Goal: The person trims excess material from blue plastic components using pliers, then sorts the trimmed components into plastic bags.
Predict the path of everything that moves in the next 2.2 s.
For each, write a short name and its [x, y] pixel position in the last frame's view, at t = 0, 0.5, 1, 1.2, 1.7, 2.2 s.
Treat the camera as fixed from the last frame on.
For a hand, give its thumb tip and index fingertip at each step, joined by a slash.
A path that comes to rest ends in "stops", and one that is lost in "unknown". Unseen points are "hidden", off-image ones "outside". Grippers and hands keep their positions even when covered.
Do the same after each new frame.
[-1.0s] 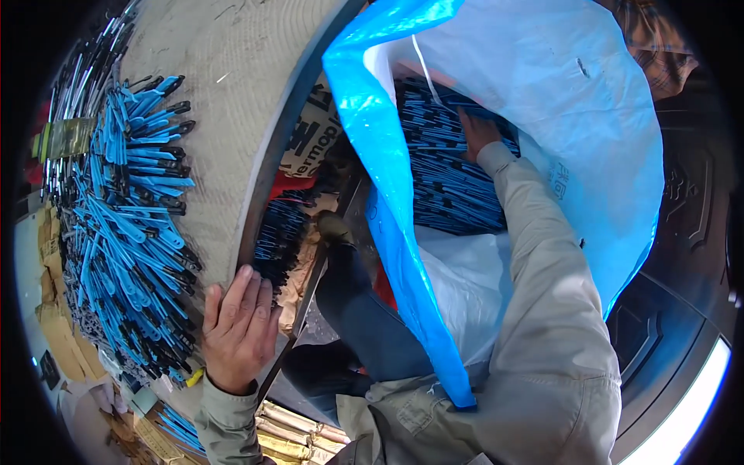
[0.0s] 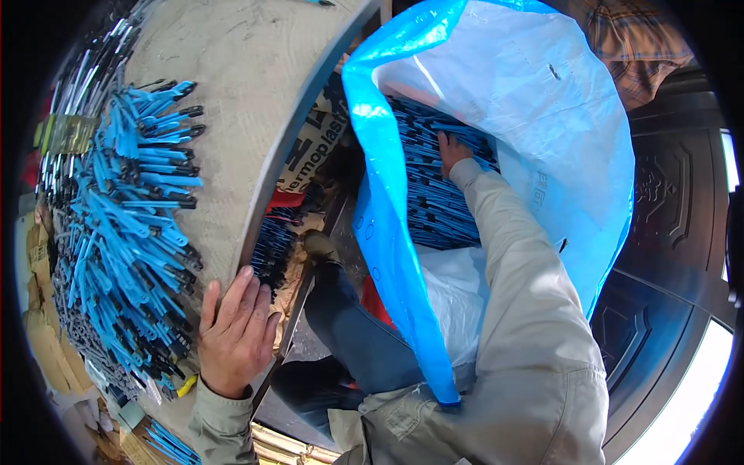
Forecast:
bundle of blue plastic rods with black tips: [442, 151] [491, 163] [497, 166] [590, 238] hidden hidden
left hand: [271, 316]/[264, 291] [274, 309]/[267, 288] [267, 296]/[262, 284] [279, 291]/[272, 273] [413, 403]/[406, 385] outside
right hand: [447, 168]/[444, 137] [453, 172]/[452, 146] [496, 221]/[534, 195] [547, 290]/[610, 268] unknown

